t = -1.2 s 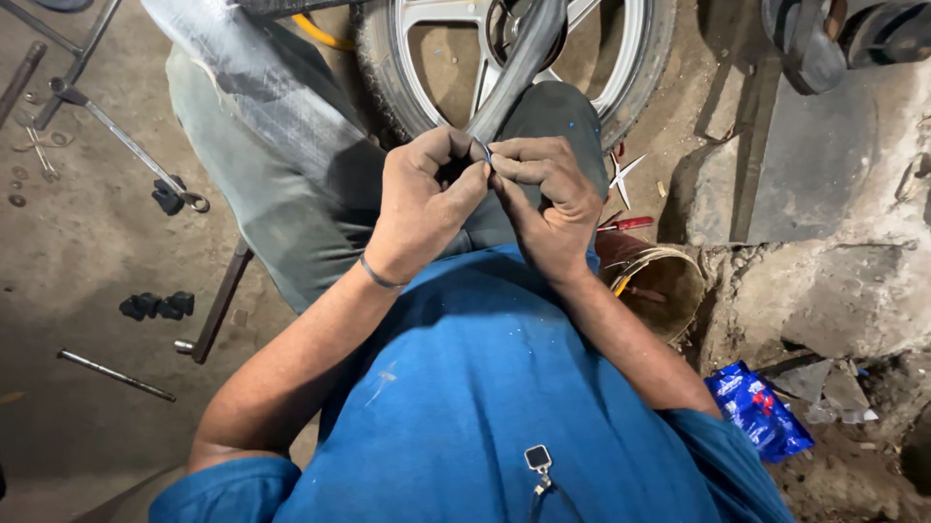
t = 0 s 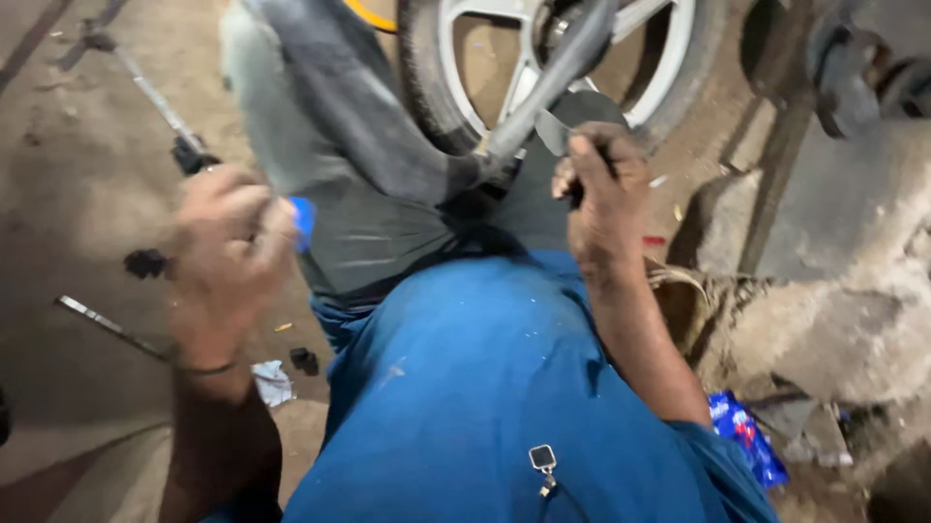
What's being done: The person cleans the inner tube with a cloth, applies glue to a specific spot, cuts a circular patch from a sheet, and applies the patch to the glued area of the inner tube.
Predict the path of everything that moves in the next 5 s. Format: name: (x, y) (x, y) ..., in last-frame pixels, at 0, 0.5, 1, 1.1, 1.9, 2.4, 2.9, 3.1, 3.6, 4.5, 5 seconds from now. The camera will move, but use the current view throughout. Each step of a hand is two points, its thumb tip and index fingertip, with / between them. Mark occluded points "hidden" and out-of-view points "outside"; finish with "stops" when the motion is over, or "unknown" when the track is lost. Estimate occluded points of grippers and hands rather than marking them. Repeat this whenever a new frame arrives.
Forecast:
grey rubber inner tube: (349, 102) (305, 104) (320, 104) (326, 98) (296, 112) (308, 134) (318, 145) (322, 157) (333, 163) (339, 164) (342, 176)
round black tube patch: (553, 134) (493, 144) (498, 154) (500, 149) (358, 203) (363, 160) (367, 88) (327, 88) (313, 101) (308, 103) (318, 101)
blue patch backing film: (298, 224) (191, 212) (67, 199) stops
left hand: (282, 212)/(271, 220) (176, 29)/(179, 73) outside outside/(216, 22) (287, 159)/(248, 37) (275, 155)/(240, 27) (280, 157)/(251, 33) (278, 157)/(247, 36) (286, 153)/(254, 38) (298, 112)/(261, 37) (298, 140)/(267, 37)
right hand: (575, 141)/(577, 137) (520, 161)/(518, 143) (521, 161)/(523, 146) (523, 160)/(527, 144) (387, 204)/(378, 195) (398, 152)/(387, 133) (385, 70)/(379, 62) (351, 85)/(355, 76) (331, 98)/(337, 93) (354, 90)/(354, 90) (301, 119)/(322, 112)

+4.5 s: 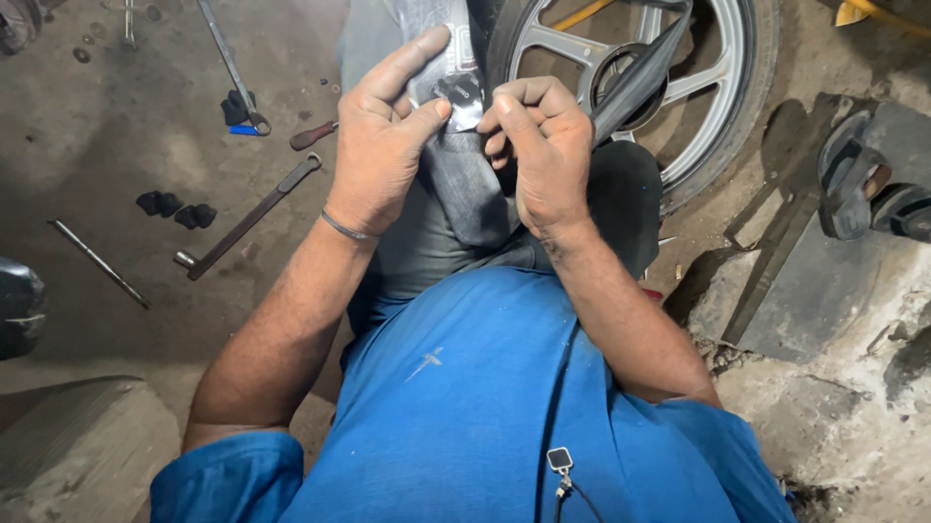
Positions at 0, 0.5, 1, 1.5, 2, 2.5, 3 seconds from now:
left hand: (452, 108)/(442, 35) (445, 132)/(448, 37) (441, 138)/(443, 41) (438, 143)/(449, 44) (435, 143)/(447, 44) stops
right hand: (504, 101)/(501, 101) (447, 114)/(464, 113) (468, 114)/(478, 125) (456, 113)/(473, 123) (466, 94)/(473, 118) (488, 72)/(465, 109) (457, 132)/(476, 126)

